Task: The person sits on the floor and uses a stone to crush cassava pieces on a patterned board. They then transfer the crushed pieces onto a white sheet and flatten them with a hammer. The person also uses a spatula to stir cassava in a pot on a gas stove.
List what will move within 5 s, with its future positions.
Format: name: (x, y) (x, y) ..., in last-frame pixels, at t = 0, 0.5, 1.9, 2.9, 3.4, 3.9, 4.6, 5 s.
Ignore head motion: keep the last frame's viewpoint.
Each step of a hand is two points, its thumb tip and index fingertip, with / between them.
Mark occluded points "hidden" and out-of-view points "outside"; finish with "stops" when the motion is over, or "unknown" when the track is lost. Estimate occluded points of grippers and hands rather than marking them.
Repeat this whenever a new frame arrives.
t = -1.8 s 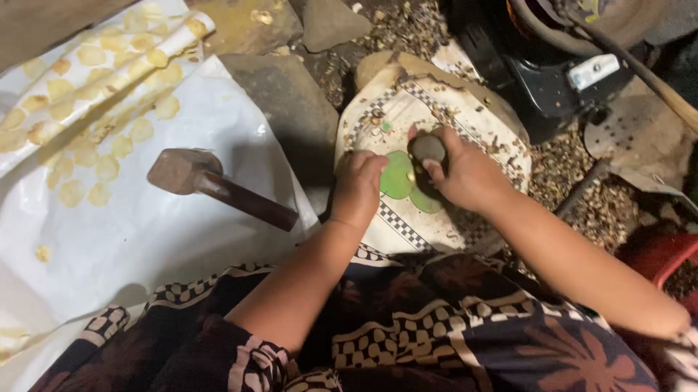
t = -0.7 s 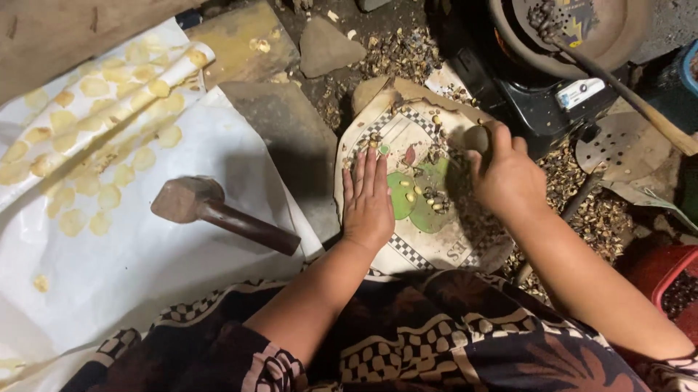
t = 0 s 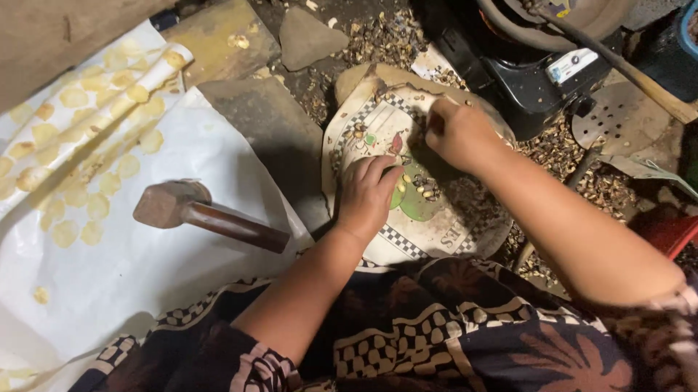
round grey stone: (460, 151) (469, 155) (423, 195) (480, 148) stops
handful of pale yellow kernels: (411, 186) hidden (370, 155) (400, 179) (386, 165) (395, 179) (133, 154) hidden
left hand: (394, 181)/(403, 170) (398, 167)/(406, 170) (369, 133)/(377, 142) (402, 169)/(412, 168) (389, 134)/(397, 148) (398, 155)/(413, 154) (167, 124)/(197, 104) (91, 211)/(101, 206)
right hand: (432, 140)/(435, 126) (422, 202)/(419, 194) (419, 212)/(425, 187) (443, 195)/(449, 191) (441, 212)/(429, 200) (442, 179)/(433, 175) (345, 196)/(342, 179) (188, 228)/(208, 203)

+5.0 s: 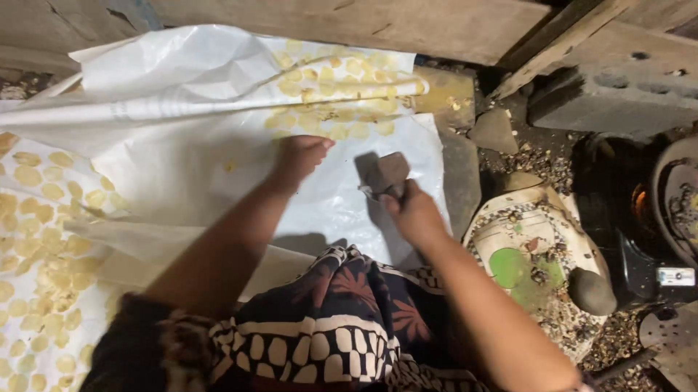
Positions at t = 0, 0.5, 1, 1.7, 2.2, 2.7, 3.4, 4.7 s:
metal hammer with dark handle: (395, 187) (481, 117) (405, 131) (376, 155) (378, 140) (410, 97) (349, 162) (328, 154)
left hand: (328, 142)/(329, 142) (371, 149)/(365, 143) (341, 156)/(340, 151) (319, 145)/(320, 136) (330, 160)/(332, 151) (335, 154)/(329, 152) (304, 163)/(300, 162) (285, 170)/(284, 170)
right hand: (384, 199)/(401, 192) (446, 126)/(436, 155) (385, 140)/(409, 139) (369, 165)/(392, 154) (367, 150)/(388, 150) (384, 104)/(383, 143) (341, 175)/(362, 159) (316, 161)/(335, 156)

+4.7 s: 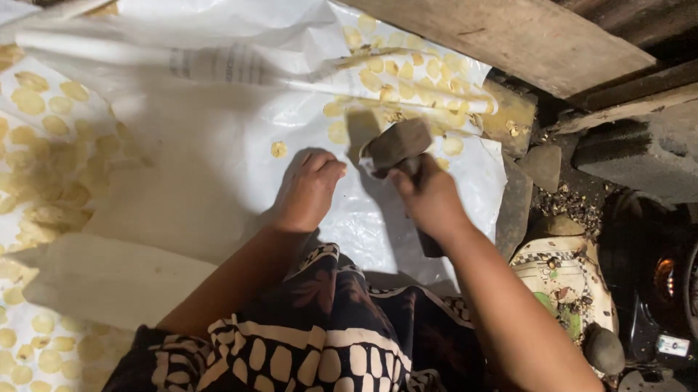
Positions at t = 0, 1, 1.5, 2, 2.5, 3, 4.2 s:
metal hammer with dark handle: (406, 166) (374, 181) (472, 111) (358, 137) (418, 128) (343, 175) (459, 237)
left hand: (346, 169)/(345, 168) (322, 172)/(323, 167) (333, 161)/(326, 125) (286, 188)/(290, 177) (316, 184)/(305, 147) (272, 183)/(274, 159) (306, 214)/(294, 165)
right hand: (393, 172)/(410, 168) (365, 195)/(387, 183) (433, 109)/(447, 160) (347, 160)/(374, 150) (383, 162)/(396, 173) (333, 198)/(357, 183) (459, 266)/(469, 252)

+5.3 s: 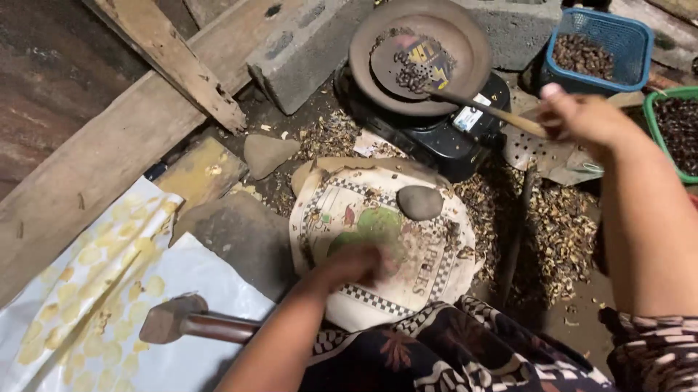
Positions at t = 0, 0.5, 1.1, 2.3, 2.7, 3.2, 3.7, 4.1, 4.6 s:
round grey stone: (420, 201) (420, 201) (420, 201) (412, 199) (416, 231) (388, 230) (388, 237) (379, 233) (388, 234)
handful of roasted seeds with yellow kernels: (411, 76) (411, 76) (414, 57) hidden (374, 241) hidden hidden hidden (373, 247)
left hand: (381, 256)/(390, 261) (378, 234)/(381, 236) (359, 231)/(367, 229) (384, 247)/(381, 238) (375, 248)/(372, 236) (362, 247)/(365, 237) (369, 245)/(367, 239) (358, 242)/(357, 233) (371, 242)/(366, 236)
right hand: (545, 87)/(534, 117) (519, 120)/(518, 118) (402, 65)/(418, 54) (399, 220)/(403, 189) (410, 250)/(414, 221) (383, 246)/(376, 218) (383, 254)/(377, 228) (374, 253)/(366, 225) (391, 256)/(379, 229)

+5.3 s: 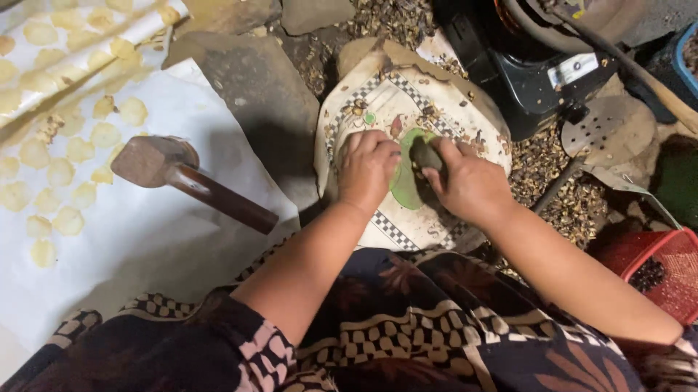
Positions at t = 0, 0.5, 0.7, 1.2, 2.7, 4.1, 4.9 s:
round grey stone: (428, 155) (420, 147) (427, 144) (427, 148) (412, 151) (450, 120) (450, 120)
handful of roasted seeds with yellow kernels: hidden hidden hidden (402, 165) (383, 152) (406, 164) (414, 165)
left hand: (398, 159)/(396, 152) (387, 160)/(391, 143) (388, 158)/(400, 146) (401, 164)/(399, 151) (389, 155)/(384, 145) (374, 141)/(379, 140) (403, 164)/(402, 163)
right hand: (425, 176)/(433, 147) (415, 166)/(428, 133) (419, 157)/(434, 134) (428, 169)/(437, 137) (413, 180)/(412, 148) (419, 197)/(424, 181) (439, 201)/(445, 193)

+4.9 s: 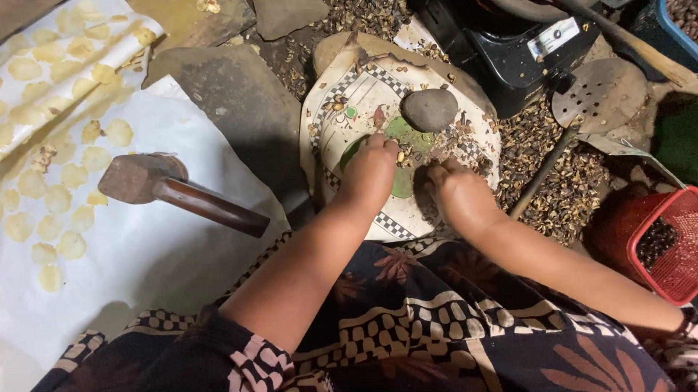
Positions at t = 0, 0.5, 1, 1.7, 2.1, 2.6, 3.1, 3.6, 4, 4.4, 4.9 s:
metal hammer with dark handle: (173, 191) (173, 191) (173, 191) (173, 191) (173, 191) (173, 191) (173, 191) (188, 174) (86, 35) (155, 108) (148, 118)
handful of roasted seeds with yellow kernels: (399, 157) hidden hidden hidden (391, 160) (401, 163) outside hidden hidden hidden hidden
left hand: (388, 157)/(387, 156) (390, 135)/(404, 128) (408, 142)/(412, 150) (399, 147)/(395, 142) (402, 134)/(415, 145) (393, 131)/(409, 138) outside (85, 185)/(73, 170) (143, 112)/(145, 114) (85, 181)/(49, 161) (112, 175)/(104, 173)
right hand: (428, 190)/(433, 181) (441, 173)/(430, 167) (440, 178)/(436, 177) (437, 183)/(434, 175) (442, 172)/(440, 165) (419, 156)/(416, 145) (245, 220)/(249, 183) (179, 201)/(213, 190) (101, 78)/(114, 84) (155, 131)/(175, 110) (151, 145)/(172, 122)

